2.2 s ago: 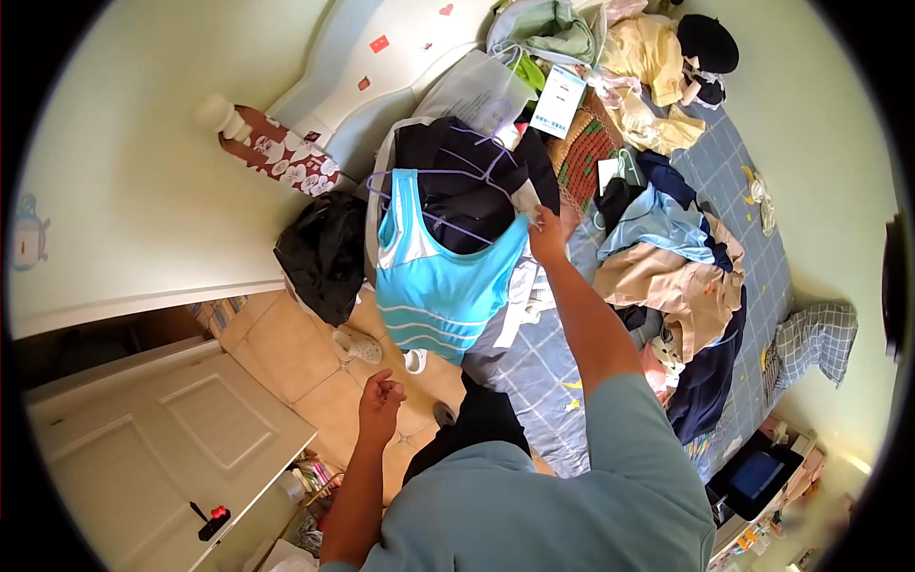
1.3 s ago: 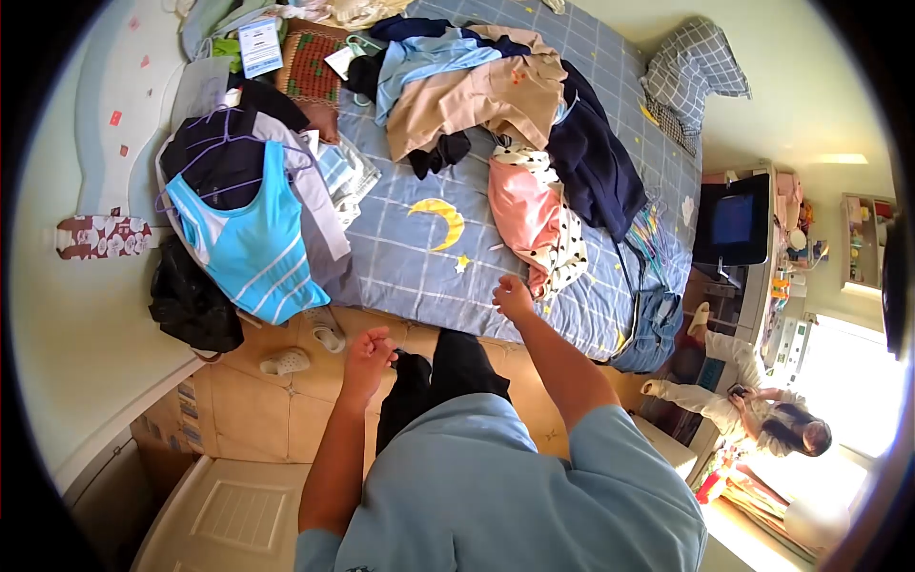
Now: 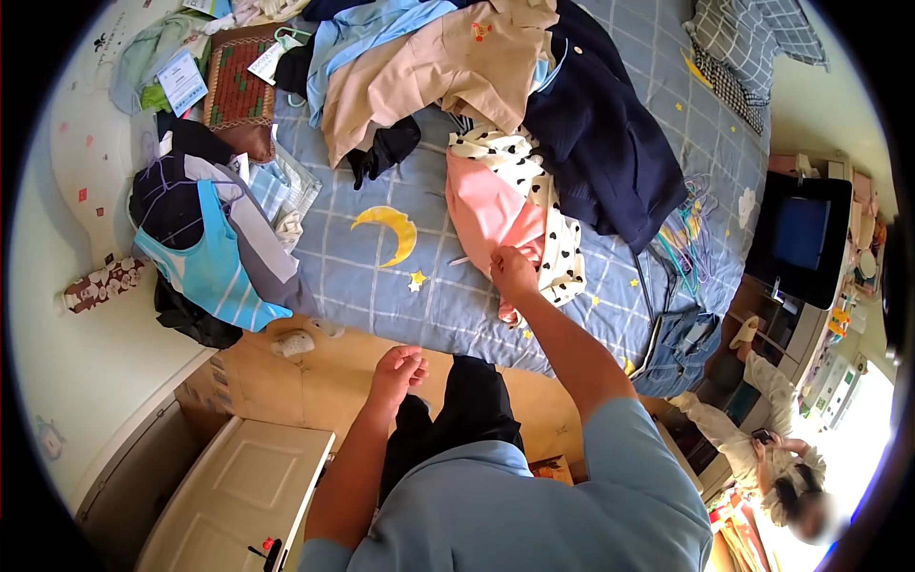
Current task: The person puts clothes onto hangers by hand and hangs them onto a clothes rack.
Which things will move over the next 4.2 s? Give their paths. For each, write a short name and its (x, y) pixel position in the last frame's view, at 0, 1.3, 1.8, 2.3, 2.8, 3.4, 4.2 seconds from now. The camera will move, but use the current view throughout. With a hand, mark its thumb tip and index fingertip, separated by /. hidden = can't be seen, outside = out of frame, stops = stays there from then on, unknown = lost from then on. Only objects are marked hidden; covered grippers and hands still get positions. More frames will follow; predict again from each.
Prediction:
pink shorts: (493, 217) (339, 471) (354, 541) (352, 561) (395, 554) (352, 527) (576, 439)
left hand: (416, 355)/(419, 350) (329, 491)/(319, 465) outside/(305, 564) (313, 568)/(290, 560) (372, 534)/(365, 511) (247, 562)/(235, 555) (555, 451)/(550, 448)
right hand: (495, 265)/(498, 261) (390, 509)/(368, 491) (356, 569)/(355, 563) outside outside outside (610, 404)/(603, 388)

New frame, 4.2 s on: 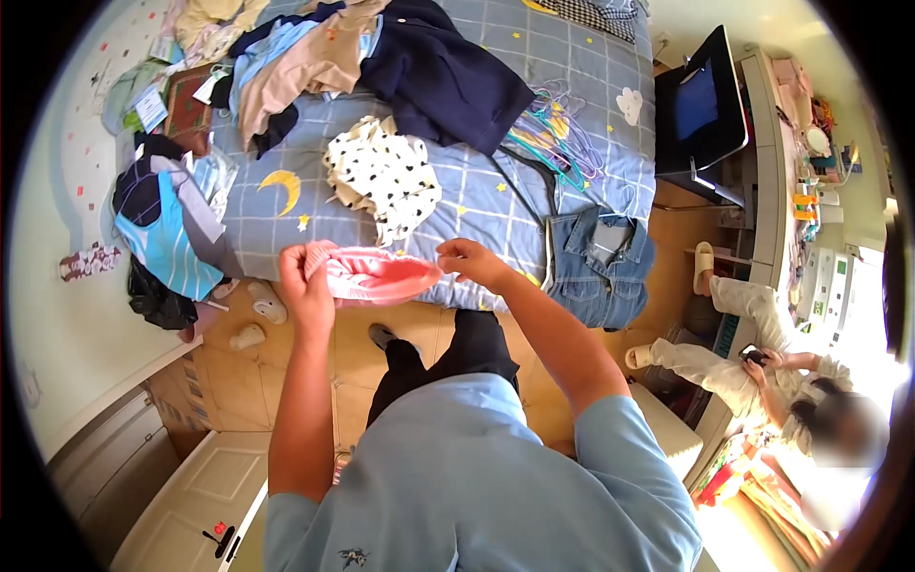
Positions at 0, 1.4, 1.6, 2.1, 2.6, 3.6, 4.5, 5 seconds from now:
pink shorts: (375, 275) (443, 221) (436, 234) (351, 329) (274, 447) (301, 518) (296, 510) (282, 483)
light blue hanger: hidden (540, 172) (546, 175) (492, 185) (357, 454) (242, 521) (245, 486) (235, 454)
left hand: (318, 253)/(315, 252) (429, 232)/(426, 236) (416, 242)/(414, 246) (292, 319)/(288, 315) (220, 434)/(215, 429) (237, 531)/(229, 521) (221, 509)/(218, 504) (213, 489)/(205, 481)
right hand: (442, 264)/(439, 254) (546, 193)/(545, 196) (557, 207)/(555, 212) (511, 236)/(519, 219) (388, 469)/(389, 456) (300, 487)/(282, 479) (369, 470)/(358, 469) (328, 432)/(327, 417)

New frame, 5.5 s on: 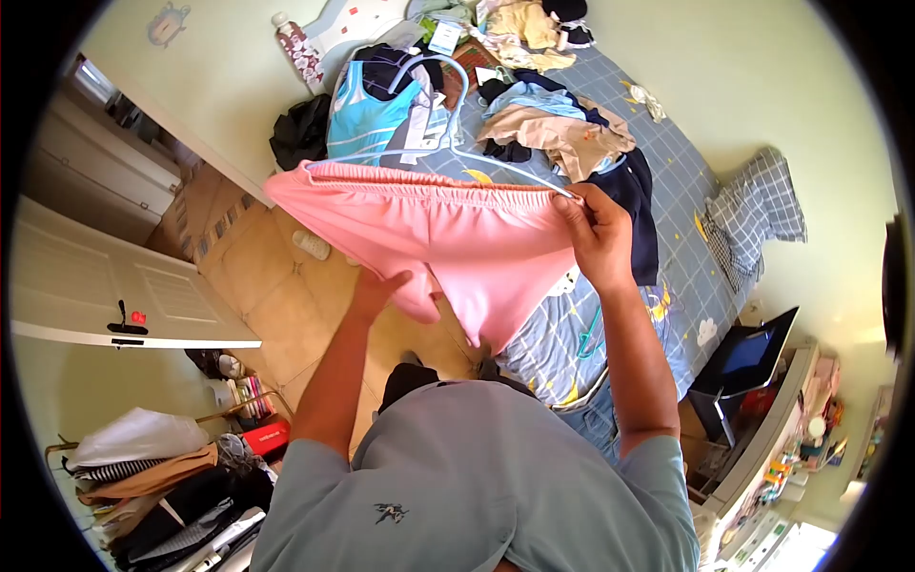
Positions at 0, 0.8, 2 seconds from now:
pink shorts: (440, 236) (306, 137) (381, 83)
light blue hanger: (450, 147) (336, 74) (411, 52)
left hand: (408, 274)/(399, 246) (288, 213)/(290, 212) (340, 118)/(333, 112)
right hand: (560, 202)/(564, 199) (378, 104)/(382, 114) (419, 91)/(430, 84)

